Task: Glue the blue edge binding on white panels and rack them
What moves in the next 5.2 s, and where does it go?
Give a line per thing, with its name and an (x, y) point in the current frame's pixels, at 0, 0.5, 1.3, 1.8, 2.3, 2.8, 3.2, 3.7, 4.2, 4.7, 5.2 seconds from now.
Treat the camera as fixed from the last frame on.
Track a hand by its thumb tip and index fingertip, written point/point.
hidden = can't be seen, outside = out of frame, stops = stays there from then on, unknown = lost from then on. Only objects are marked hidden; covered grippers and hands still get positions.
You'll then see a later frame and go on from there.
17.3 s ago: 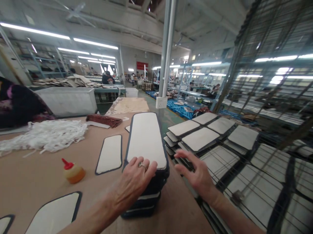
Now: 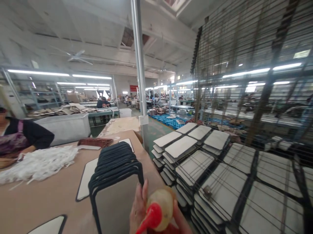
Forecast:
glue bottle with red nozzle: hidden (191, 194) (185, 182) (187, 178) (132, 204) outside outside outside outside outside outside
white panel with blue binding: (117, 208) (123, 228) (124, 231) outside hidden hidden hidden hidden hidden hidden hidden
left hand: (148, 198)/(139, 180) (107, 227)/(95, 221) (105, 228)/(93, 221) outside outside unknown

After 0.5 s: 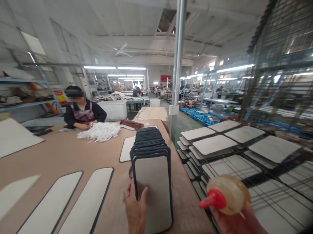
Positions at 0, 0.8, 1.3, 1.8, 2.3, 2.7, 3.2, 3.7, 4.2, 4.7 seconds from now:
glue bottle with red nozzle: (226, 195) (221, 180) (227, 177) (169, 176) (119, 176) (108, 179) (107, 183) (113, 183) (121, 184) (116, 191)
white panel with blue binding: (153, 193) (154, 195) outside outside outside outside outside outside outside outside
left hand: (142, 186)/(134, 179) (141, 186)/(133, 178) (144, 219)/(146, 218) outside (56, 221)/(54, 225) (43, 221)/(44, 226) (35, 222)/(34, 225) (46, 209)/(37, 213) (56, 199)/(46, 207) (57, 196)/(54, 207)
right hand: (246, 199)/(228, 187) (238, 182)/(222, 176) (246, 181)/(226, 160) (177, 184)/(175, 158) (122, 178)/(127, 163) (112, 181)/(115, 172) (106, 187)/(118, 164) (108, 193)/(124, 167) (115, 194)/(132, 167) (110, 199)/(128, 168)

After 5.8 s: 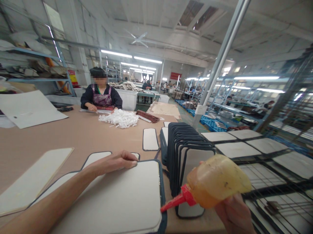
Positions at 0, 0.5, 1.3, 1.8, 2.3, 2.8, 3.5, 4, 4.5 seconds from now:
glue bottle with red nozzle: (216, 183) (218, 181) (213, 172) (205, 168) (201, 169) (199, 173) (199, 180) (200, 183) (200, 186)
white panel with blue binding: (109, 199) (114, 196) (130, 185) (131, 185) (128, 189) (127, 191) (130, 185) (129, 185) (127, 186)
right hand: (224, 191)/(212, 169) (224, 190)/(215, 168) (216, 178)/(221, 164) (208, 175)/(209, 167) (205, 177)/(209, 161) (202, 181)/(207, 160) (203, 187)/(202, 169) unknown

